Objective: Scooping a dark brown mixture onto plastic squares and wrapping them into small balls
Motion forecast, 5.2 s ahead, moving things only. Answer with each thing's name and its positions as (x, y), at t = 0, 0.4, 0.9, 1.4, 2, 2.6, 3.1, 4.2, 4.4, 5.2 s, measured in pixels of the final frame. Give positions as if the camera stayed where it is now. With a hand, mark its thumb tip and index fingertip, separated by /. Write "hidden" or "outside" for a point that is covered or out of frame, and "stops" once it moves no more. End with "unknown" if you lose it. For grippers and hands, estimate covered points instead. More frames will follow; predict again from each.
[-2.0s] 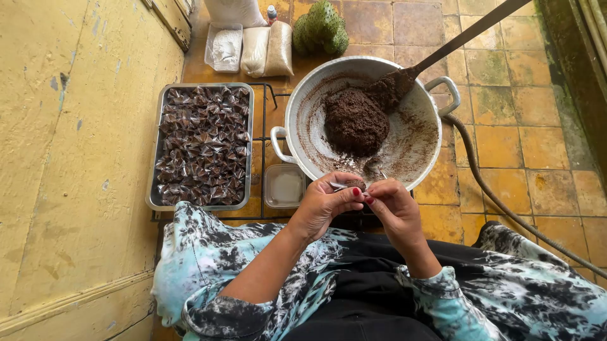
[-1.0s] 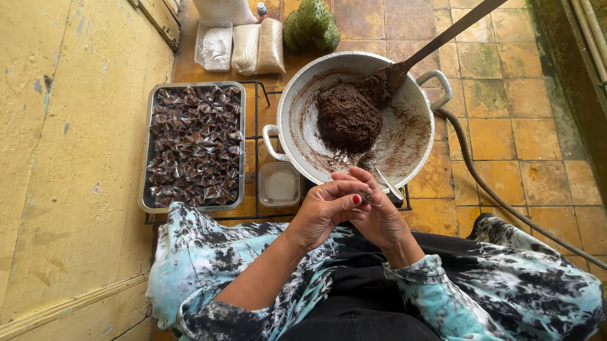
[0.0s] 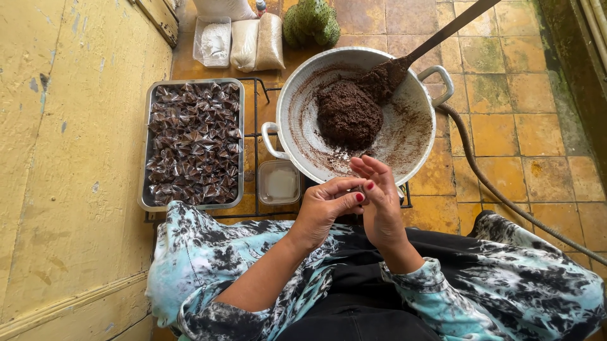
clear plastic wrapper with brown mixture: (362, 193) (354, 184) (357, 196) (359, 197) (351, 184) (353, 183) (357, 186) (358, 184) stops
left hand: (363, 194)/(364, 180) (346, 177)/(354, 171) (350, 185)/(353, 182) (352, 186)/(355, 186) (343, 178)/(345, 170) (346, 181)/(349, 172) (351, 185)/(353, 176) (354, 184)/(353, 171) (357, 186)/(357, 176) (359, 187)/(358, 177)
right hand: (368, 182)/(364, 157) (363, 185)/(362, 178) (368, 184)/(363, 188) (367, 184)/(365, 192) (358, 190)/(358, 176) (361, 188)/(361, 178) (365, 190)/(362, 179) (372, 182)/(366, 180) stops

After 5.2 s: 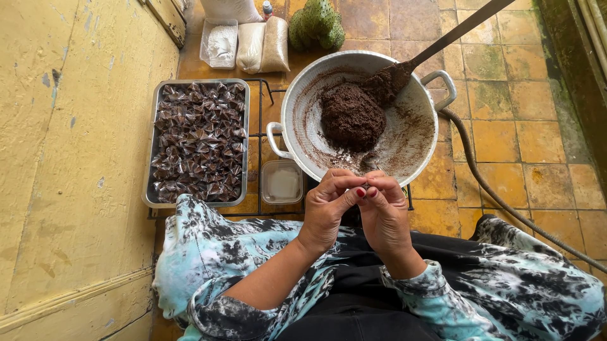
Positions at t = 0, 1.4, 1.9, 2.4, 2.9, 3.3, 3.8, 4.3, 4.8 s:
clear plastic wrapper with brown mixture: (365, 187) (362, 187) (363, 185) (359, 186) (350, 179) hidden hidden hidden hidden
left hand: (362, 187)/(361, 177) (351, 179)/(355, 175) (360, 188)/(360, 179) (348, 179)/(351, 172) (345, 181)/(343, 172) (317, 184)/(317, 168) (313, 186)/(315, 180) (339, 209)/(346, 198) (341, 205)/(352, 196)
right hand: (373, 187)/(370, 182) (374, 181)/(367, 180) (369, 186)/(367, 183) (372, 184)/(364, 180) (358, 182)/(355, 178) (299, 175)/(297, 167) (229, 145)/(230, 134) (289, 190)/(278, 171) (282, 179)/(291, 180)

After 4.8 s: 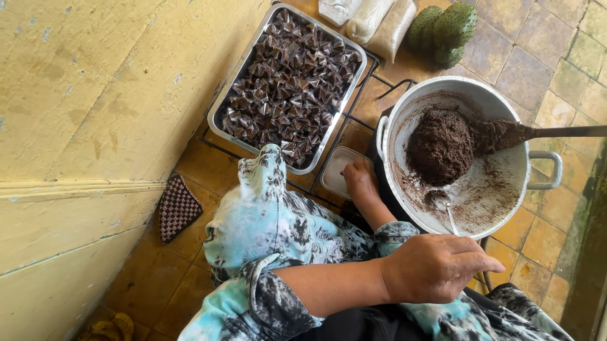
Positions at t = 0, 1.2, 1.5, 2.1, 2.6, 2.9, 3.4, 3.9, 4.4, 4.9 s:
small metal spoon: (449, 214) (449, 214) (449, 214) (449, 214) (449, 214) (449, 214) (445, 219) (446, 208) (466, 204) (452, 192)
clear plastic wrapper with brown mixture: hidden hidden hidden hidden hidden (424, 220) (441, 253) (421, 252) (451, 263) (459, 268)
left hand: (469, 264)/(502, 269) (434, 166)/(458, 163) (399, 191)/(413, 192) (335, 171)/(335, 158) (374, 176)/(372, 179) (434, 222)/(432, 198) (448, 236)/(452, 213) (412, 237)/(411, 211) (434, 251)/(439, 233) (440, 256)/(445, 238)
right hand: (342, 170)/(351, 177) (363, 183)/(359, 179) (370, 187)/(364, 180) (385, 206)/(375, 202) (401, 214)/(393, 210) (430, 213)/(418, 213) (441, 245)/(452, 228) (446, 214)/(448, 211) (463, 215)/(469, 209) (445, 208)/(449, 200)

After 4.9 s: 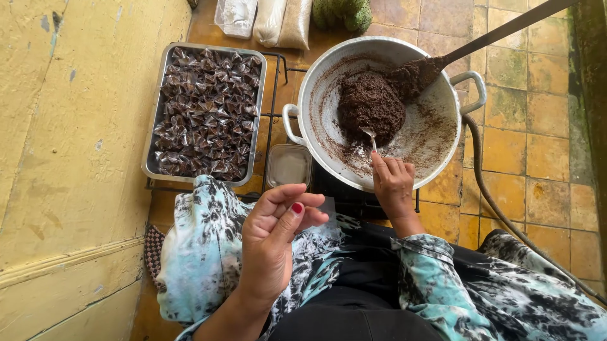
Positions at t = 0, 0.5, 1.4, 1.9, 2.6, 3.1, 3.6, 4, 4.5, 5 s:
small metal spoon: (374, 145) (370, 143) (381, 149) (379, 156) (375, 165) (381, 168) (377, 170) (382, 174) (391, 157) (373, 179)
clear plastic wrapper with brown mixture: (322, 212) (323, 210) (324, 210) (324, 210) (322, 213) (329, 208) (331, 204) (329, 196) (342, 160) (346, 168)
left hand: (298, 208)/(303, 190) (301, 206)/(307, 191) (301, 208)/(308, 192) (301, 208)/(307, 192) (300, 213)/(305, 197) (309, 215)/(316, 206) (309, 214)/(320, 195) (311, 205)/(317, 183) (345, 172)/(341, 150) (350, 180)/(338, 150)
right hand: (374, 161)/(372, 153) (373, 159)/(370, 154) (389, 158)/(386, 152) (394, 164)/(388, 161) (379, 172)/(378, 164) (386, 176)/(385, 171) (382, 181)/(380, 174) (388, 185)/(387, 178) (394, 191)/(394, 171) (389, 196)/(384, 192)

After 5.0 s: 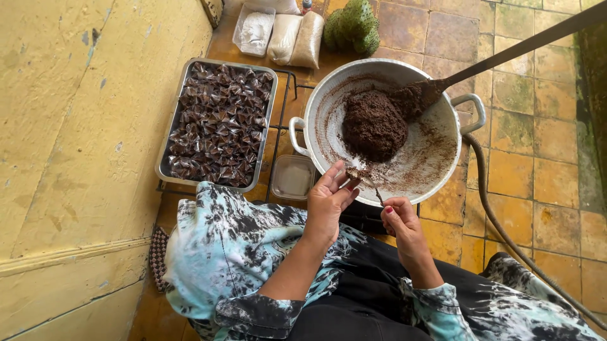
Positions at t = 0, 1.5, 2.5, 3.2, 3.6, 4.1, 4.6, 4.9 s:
small metal spoon: (375, 190) (397, 174) (403, 182) stops
clear plastic wrapper with brown mixture: (349, 179) (352, 183) (371, 203) (375, 207) (384, 216) (379, 209) (384, 213) (389, 222)
left hand: (352, 191)/(342, 162) (353, 193)/(342, 167) (358, 197)/(363, 192) (361, 209)/(369, 194) (386, 226)/(387, 206) (374, 205)/(378, 199) (376, 211)/(379, 204) (381, 217)/(387, 211)
right hand: (390, 208)/(385, 204) (413, 198)/(409, 195) (385, 211)/(383, 199) (398, 212)/(384, 199) (402, 219)/(401, 210) (389, 218)/(396, 217) (399, 219)/(406, 214) (403, 222)/(395, 198)

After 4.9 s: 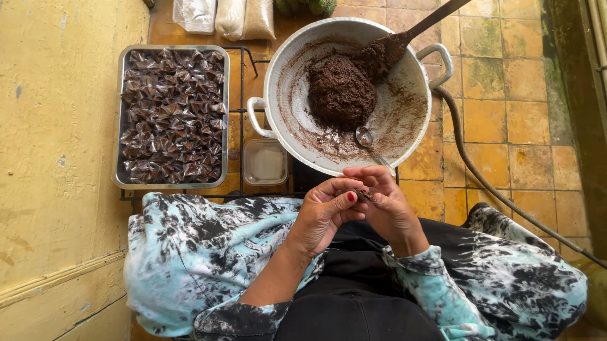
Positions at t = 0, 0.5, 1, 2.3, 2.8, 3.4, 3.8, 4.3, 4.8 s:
clear plastic wrapper with brown mixture: (363, 196) (364, 193) (359, 188) (357, 195) (359, 190) (352, 182) (355, 184) (356, 186) (354, 191)
left hand: (353, 193)/(359, 185) (355, 191)/(362, 184) (354, 189)/(357, 180) (346, 185)/(351, 181) (349, 183)/(351, 180) (342, 180)/(345, 173) (347, 182)/(348, 175) (351, 187)/(351, 177) (346, 185)/(350, 178)
right hand: (376, 194)/(367, 170) (377, 193)/(349, 170) (373, 183)/(352, 162) (366, 183)/(361, 184) (368, 185)/(364, 174) (361, 190)/(359, 174) (362, 189)/(362, 175) (362, 189)/(363, 179) (383, 182)/(367, 172)

